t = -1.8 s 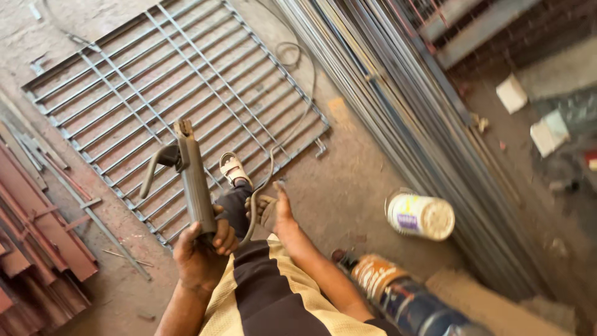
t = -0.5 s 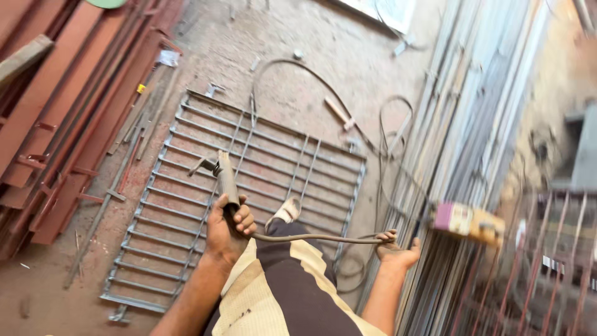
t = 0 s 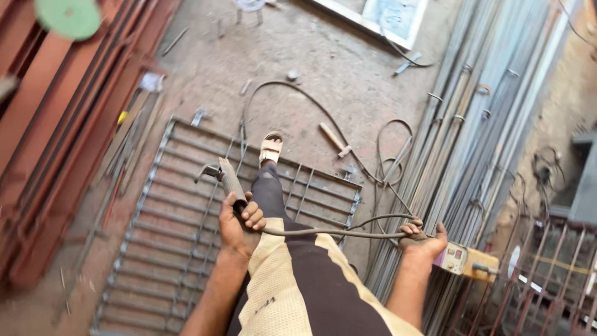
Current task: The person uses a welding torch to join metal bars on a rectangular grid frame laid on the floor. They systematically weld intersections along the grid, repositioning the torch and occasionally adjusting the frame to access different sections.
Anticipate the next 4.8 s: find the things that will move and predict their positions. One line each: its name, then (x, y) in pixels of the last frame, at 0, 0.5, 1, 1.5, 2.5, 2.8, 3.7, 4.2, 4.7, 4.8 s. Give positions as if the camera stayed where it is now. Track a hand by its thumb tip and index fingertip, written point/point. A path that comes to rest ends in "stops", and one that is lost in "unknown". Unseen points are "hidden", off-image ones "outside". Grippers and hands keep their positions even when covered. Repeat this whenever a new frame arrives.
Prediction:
welding electrode holder: (232, 185) outside outside outside (275, 49) (269, 67) (269, 63) (282, 9) outside outside
welding cable: (336, 232) (361, 147) outside outside (285, 39) (268, 52) (270, 47) outside outside outside
left hand: (232, 192)/(249, 195) (304, 11)/(318, 21) outside outside (275, 19)/(274, 17) (270, 12)/(269, 6) unknown
right hand: (443, 224)/(421, 221) (467, 156)/(449, 158) outside outside (281, 54)/(275, 52) (279, 71)/(266, 70) (278, 71)/(266, 65) (286, 33)/(284, 9) outside outside

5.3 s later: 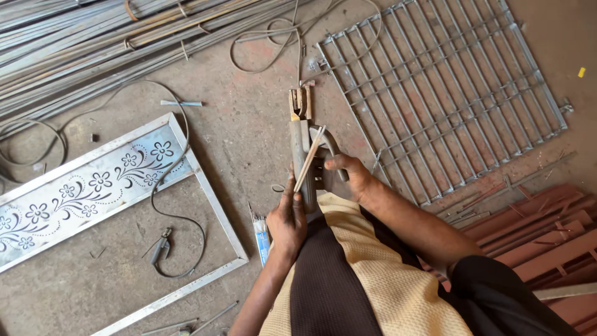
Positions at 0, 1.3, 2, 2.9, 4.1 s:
welding electrode holder: (302, 149) (337, 181) (326, 207) (364, 188) (460, 119)
welding cable: (299, 65) (301, 188) (300, 203) (358, 131) (393, 84)
welding electrode rod: (307, 162) (229, 179) (224, 200) (273, 166) (394, 68)
welding electrode rod: (310, 164) (220, 182) (216, 199) (235, 177) (355, 53)
left hand: (298, 195)/(290, 176) (231, 182)/(220, 185) (220, 201)/(214, 203) (227, 183)/(208, 193) (371, 49)/(359, 55)
right hand: (330, 162)/(301, 157) (360, 204)/(330, 179) (346, 235)/(319, 199) (386, 194)/(353, 183) (494, 130)/(453, 125)

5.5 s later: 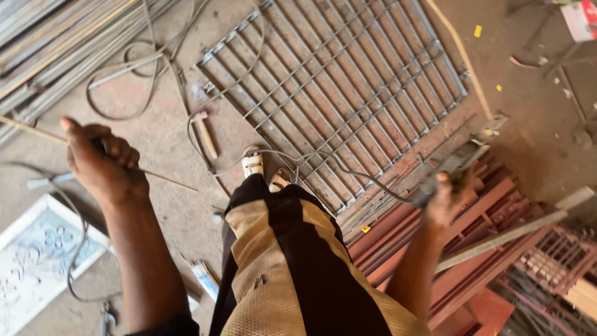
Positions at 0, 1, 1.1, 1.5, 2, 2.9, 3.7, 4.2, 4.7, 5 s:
welding electrode holder: (457, 163) (381, 172) (366, 170) (289, 175) (256, 120) (247, 108) (245, 108) (240, 116) (275, 154) (272, 174)
welding cable: (345, 170) (302, 202) (291, 199) (225, 174) (231, 134) (240, 146) (234, 150) (239, 152) (247, 151) (254, 160)
welding electrode rod: (462, 51) (347, 83) (332, 82) (257, 96) (228, 82) (218, 83) (214, 84) (214, 93) (255, 121) (259, 133)
welding electrode rod: (98, 152) (46, 275) (13, 261) outside (163, 119) (169, 155) (177, 158) (180, 156) (197, 131) (205, 118)
left hand: (59, 127)/(100, 140) outside/(31, 258) outside outside (165, 119)/(180, 126) (146, 135)/(161, 140) (149, 139)/(165, 143) (164, 141)/(180, 145) (185, 114)/(191, 116) (221, 98)/(219, 98)
right hand: (441, 177)/(465, 155) (369, 189)/(388, 163) (352, 186)/(374, 163) (262, 198)/(300, 179) (247, 139)/(262, 118) (243, 124)/(251, 106) (239, 123)/(250, 106) (237, 135)/(246, 113) (267, 168)/(279, 151) (261, 183)/(278, 171)

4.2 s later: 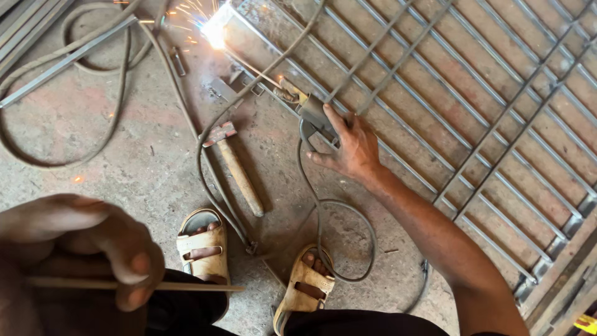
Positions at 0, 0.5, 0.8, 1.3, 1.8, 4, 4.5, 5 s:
welding electrode holder: (315, 114) (426, 194) (419, 247) (457, 231) (466, 187) (506, 144) (515, 124) (476, 56)
welding cable: (322, 202) (343, 196) (360, 215) (367, 214) (367, 208) (387, 137) (385, 104) (386, 69)
welding electrode rod: (250, 67) (355, 119) (361, 149) (476, 121) (505, 98) (510, 61) (529, 50) outside
welding electrode rod: (121, 285) (214, 155) (237, 122) (259, 92) (257, 82) hidden hidden hidden
left hand: (27, 218)/(115, 228) (178, 116)/(198, 123) (268, 75)/(264, 79) (246, 105)/(240, 106) (242, 92)/(234, 90) (128, 53)/(105, 26) unknown
right hand: (311, 161)/(328, 104) (402, 233)/(445, 183) (390, 274)/(442, 240) (460, 241)/(453, 224) (466, 190)/(470, 182) (482, 154)/(497, 141) (476, 131)/(501, 127) (476, 58)/(468, 60)

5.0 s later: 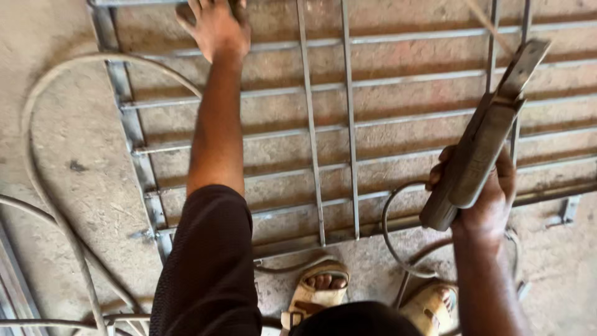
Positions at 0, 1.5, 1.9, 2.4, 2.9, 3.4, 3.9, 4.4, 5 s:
welding electrode holder: (480, 140) (419, 161) (416, 165) (412, 162) (411, 163) (398, 167) (397, 168) (439, 168) (440, 161)
welding cable: (386, 219) (411, 244) (411, 243) (409, 242) (410, 242) (452, 204) (448, 207) (421, 237) (416, 233)
welding electrode rod: (483, 19) (379, 48) (381, 49) (388, 73) (375, 59) (364, 60) (364, 63) (430, 58) (418, 63)
right hand: (486, 152)/(470, 142) (417, 173)/(416, 157) (414, 174)/(412, 159) (410, 174)/(408, 159) (407, 173)/(406, 158) (393, 182)/(400, 161) (393, 180)/(394, 166) (438, 172)/(426, 165) (439, 169)/(430, 162)

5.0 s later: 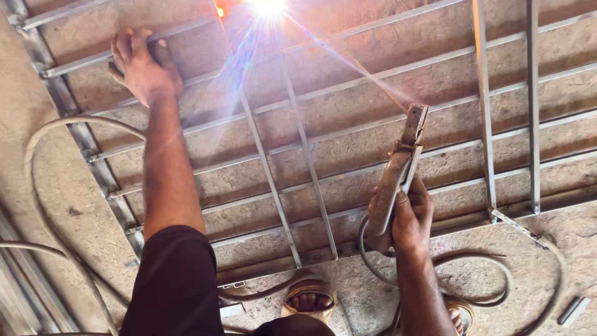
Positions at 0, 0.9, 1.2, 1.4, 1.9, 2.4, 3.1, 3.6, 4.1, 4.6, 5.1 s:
welding electrode holder: (398, 175) (397, 174) (396, 174) (396, 174) (398, 178) (331, 239) (269, 255) (268, 257) (271, 250) stops
welding cable: (369, 265) (369, 265) (369, 265) (370, 265) (370, 266) (414, 262) (354, 280) (355, 284) (360, 277) stops
welding electrode rod: (354, 63) (351, 60) (354, 64) (350, 62) (350, 64) (297, 110) (226, 146) (227, 152) (235, 150) stops
left hand: (161, 45)/(148, 33) (162, 45)/(147, 33) (162, 46)/(148, 33) (163, 46)/(150, 33) (158, 47)/(148, 32) (181, 87)/(161, 64) (186, 89)/(169, 80) (185, 84)/(167, 77) (184, 83)/(162, 75) stops
right hand: (396, 187)/(389, 177) (395, 184)/(388, 175) (394, 185)/(387, 176) (393, 185)/(387, 176) (397, 188)/(392, 178) (342, 274)/(356, 240) (280, 289)/(289, 249) (281, 289)/(284, 254) (283, 282)/(287, 247) stops

